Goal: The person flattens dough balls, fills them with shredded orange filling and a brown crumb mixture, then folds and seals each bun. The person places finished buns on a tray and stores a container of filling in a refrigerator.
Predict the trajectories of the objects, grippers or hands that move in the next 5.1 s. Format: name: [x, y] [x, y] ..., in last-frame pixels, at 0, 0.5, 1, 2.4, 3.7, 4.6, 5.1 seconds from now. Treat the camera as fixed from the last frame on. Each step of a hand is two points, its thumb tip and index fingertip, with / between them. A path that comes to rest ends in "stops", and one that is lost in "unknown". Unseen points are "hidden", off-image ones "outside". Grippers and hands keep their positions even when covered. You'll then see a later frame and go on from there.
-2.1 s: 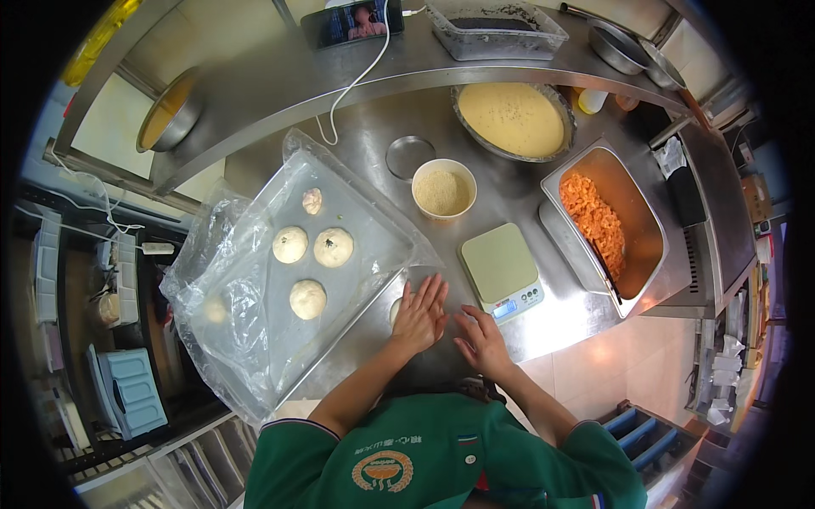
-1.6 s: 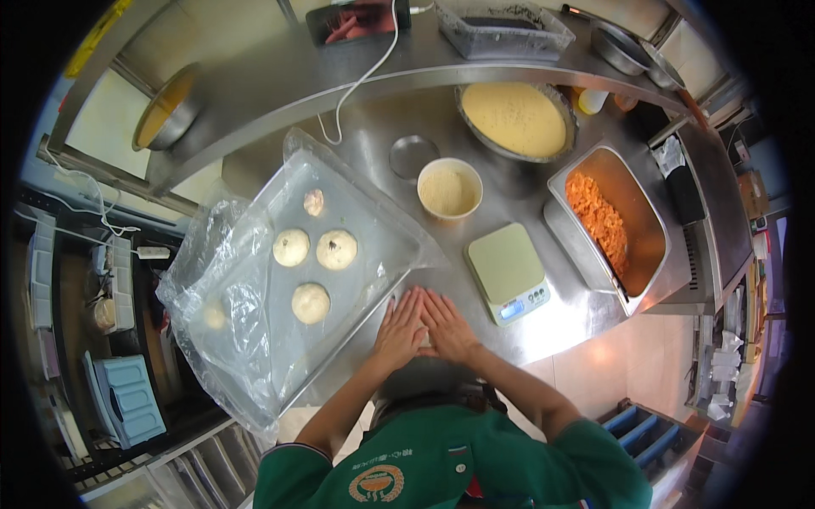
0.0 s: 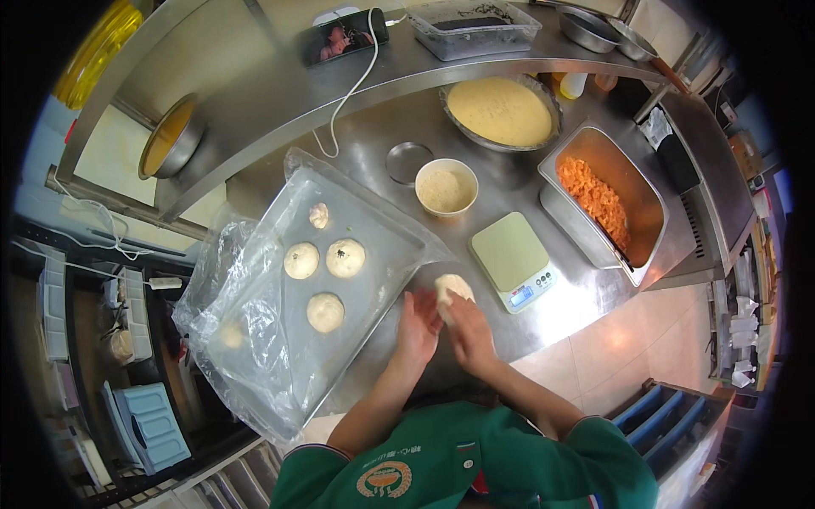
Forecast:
white dough piece: [453, 296] [498, 277] [555, 237] [541, 202] [513, 243] [490, 258] [503, 261]
pair of dark chopsticks: [618, 251] [618, 251] [630, 212] [631, 196] [552, 279] [647, 220] [623, 214]
left hand: [409, 296]/[426, 288] [473, 260]/[498, 246] [532, 220]/[550, 204] [515, 191]/[527, 175] [476, 228]/[507, 209] [473, 197]/[468, 210] [462, 249]/[454, 238]
right hand: [448, 330]/[446, 302] [609, 306]/[628, 297] [633, 205]/[631, 204] [653, 193]/[639, 189] [561, 239]/[538, 231] [649, 218]/[644, 214] [624, 210]/[622, 208]

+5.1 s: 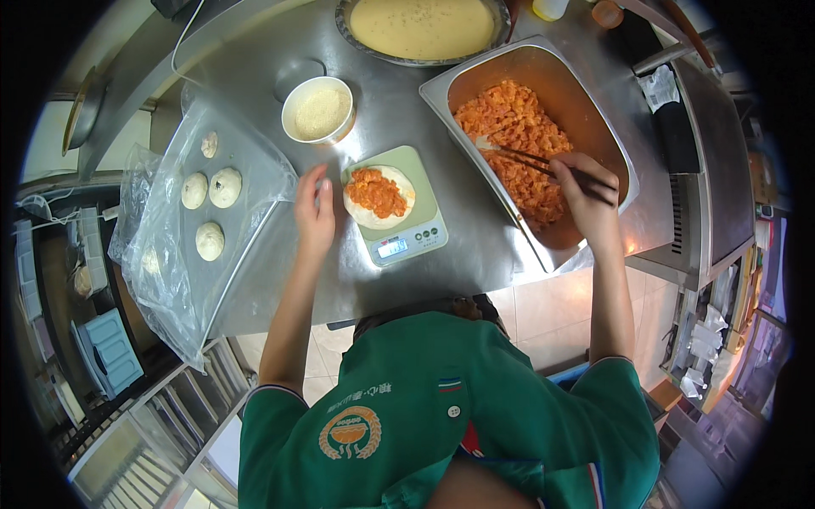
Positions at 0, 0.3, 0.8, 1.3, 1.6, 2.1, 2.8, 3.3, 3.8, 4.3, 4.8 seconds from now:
pair of dark chopsticks: [554, 169] [552, 155] [546, 139] [542, 137] [550, 149] [543, 114] [506, 201] [571, 209] [511, 249] stops
left hand: [327, 181]/[324, 166] [325, 202]/[324, 192] [329, 217]/[332, 225] [332, 217]/[333, 223] [332, 217]/[334, 222] [335, 216]/[336, 221] [339, 215]/[340, 216] [341, 205]/[340, 202] [349, 185]/[351, 174] [369, 188]/[372, 186] [369, 194]/[378, 192]
right hand: [556, 164]/[556, 160] [547, 147]/[547, 142] [541, 131]/[537, 131] [537, 130]/[535, 134] [547, 144]/[547, 146] [544, 107]/[539, 110] [523, 199]/[512, 195] [562, 187]/[560, 189] [418, 233]/[423, 220] [425, 189]/[430, 188] [420, 187]/[416, 189]

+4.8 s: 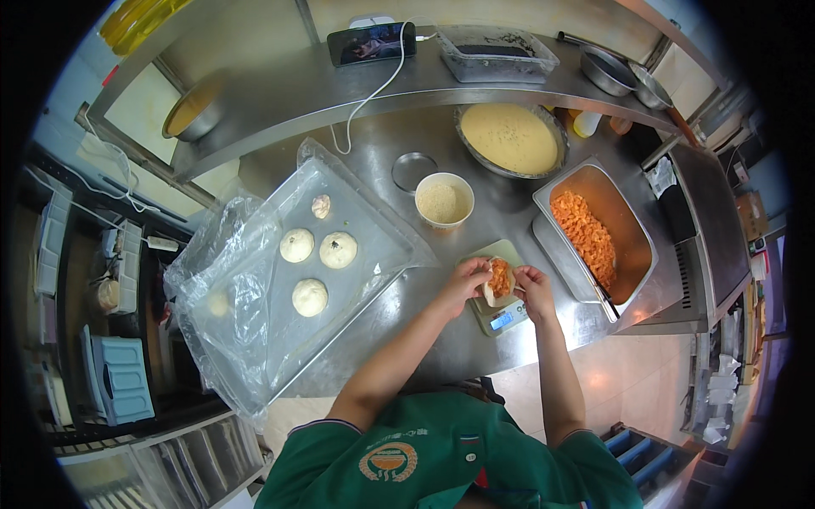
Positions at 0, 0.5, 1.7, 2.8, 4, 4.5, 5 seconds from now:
white dough piece: [499, 281] [399, 276] [381, 286] [383, 296] [389, 309] [390, 312] [384, 297]
left hand: [489, 271]/[493, 270] [366, 253]/[403, 238] [353, 266]/[379, 251] [361, 271]/[390, 264] [377, 271]/[401, 280] [378, 269]/[401, 288] [363, 266]/[395, 266]
right hand: [518, 269]/[514, 271] [435, 285]/[435, 282] [408, 286]/[414, 281] [401, 281]/[405, 277] [394, 298]/[386, 286] [394, 312]/[385, 300] [395, 283]/[395, 274]

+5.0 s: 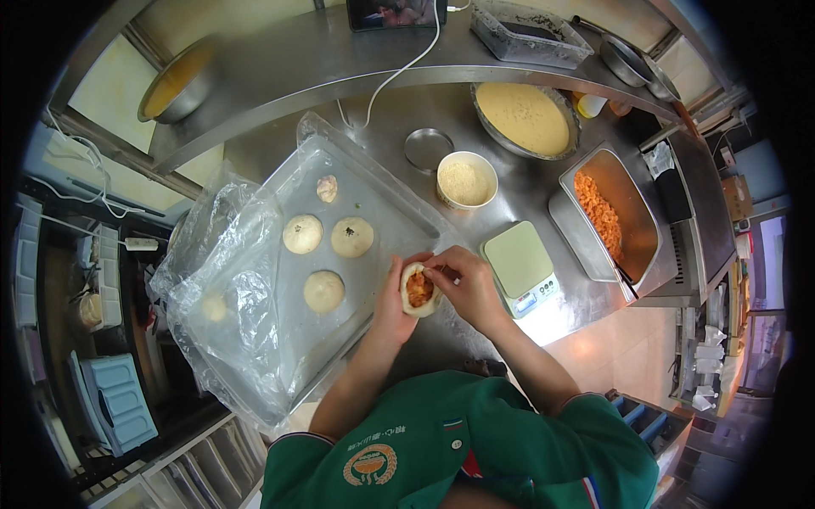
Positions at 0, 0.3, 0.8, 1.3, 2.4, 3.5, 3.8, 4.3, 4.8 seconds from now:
white dough piece: [420, 289] [424, 278] [417, 284] [416, 275] [418, 274] [419, 255] [415, 250] [417, 256] [431, 275]
left hand: [390, 255]/[424, 253] [404, 242]/[428, 248] [396, 243]/[421, 256] [382, 242]/[419, 244] [386, 239]/[420, 243] [375, 229]/[411, 219] [371, 235]/[402, 215] [387, 238]/[411, 217] [407, 242]/[440, 239]
right hand: [434, 273]/[434, 264] [433, 272]/[434, 264] [431, 297]/[421, 286] [431, 275]/[429, 263] [430, 285]/[424, 273] [439, 263]/[442, 243] [429, 263]/[435, 245] [433, 264]/[434, 253] [452, 276]/[435, 264]

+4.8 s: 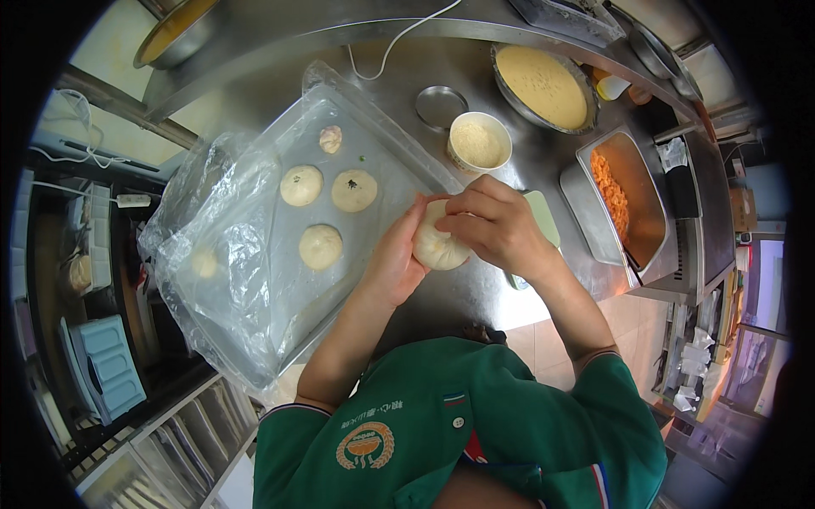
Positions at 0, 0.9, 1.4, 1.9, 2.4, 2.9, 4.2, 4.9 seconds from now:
white dough piece: [441, 235] [444, 234] [439, 242] [404, 231] [426, 198] [385, 231] [282, 286] [282, 286]
white dough piece: [205, 262] [205, 262] [205, 262] [205, 262] [205, 262] [205, 262] [260, 283] [452, 270]
clear plastic sheet: [213, 244] [213, 244] [213, 244] [213, 244] [213, 244] [213, 244] [213, 244] [194, 233]
left hand: [416, 197]/[452, 198] [408, 209]/[454, 208] [384, 221]/[447, 213] [375, 200]/[407, 194] [395, 171]/[425, 166] [314, 250]/[356, 227] [260, 276]/[249, 269] [188, 289]/[174, 292]
right hand: [463, 237]/[447, 223] [455, 261]/[461, 226] [424, 283]/[427, 217] [462, 177]/[470, 155] [440, 222]/[441, 183] [371, 242]/[366, 212] [471, 270]/[471, 253] [439, 271]/[430, 252]

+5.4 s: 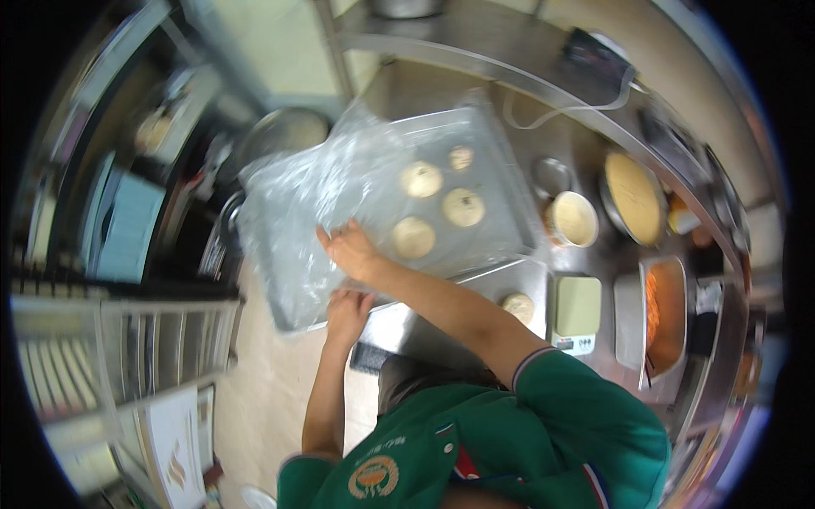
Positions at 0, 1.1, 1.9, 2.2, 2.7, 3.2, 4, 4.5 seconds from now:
white dough piece: [517, 308] [490, 308] [495, 309] [505, 311] [483, 294] [538, 303] [586, 313] [597, 304]
pair of dark chopsticks: [648, 368] [648, 368] [648, 368] [648, 368] [648, 368] [648, 368] [659, 354] [684, 337]
clear plastic sheet: [325, 210] [424, 220] stops
left hand: [372, 301]/[362, 287] [526, 315]/[539, 290] [487, 357]/[500, 318] [516, 327]/[531, 295] [482, 305]/[477, 302] [522, 283]/[532, 285] [596, 292]/[611, 292] [611, 285]/[625, 283]
right hand: [334, 254]/[322, 229] [521, 352]/[532, 335] [482, 362]/[505, 322] [498, 349]/[534, 316] [489, 326]/[519, 289] [529, 325]/[552, 302] [644, 347]/[650, 341] [667, 320]/[666, 318]

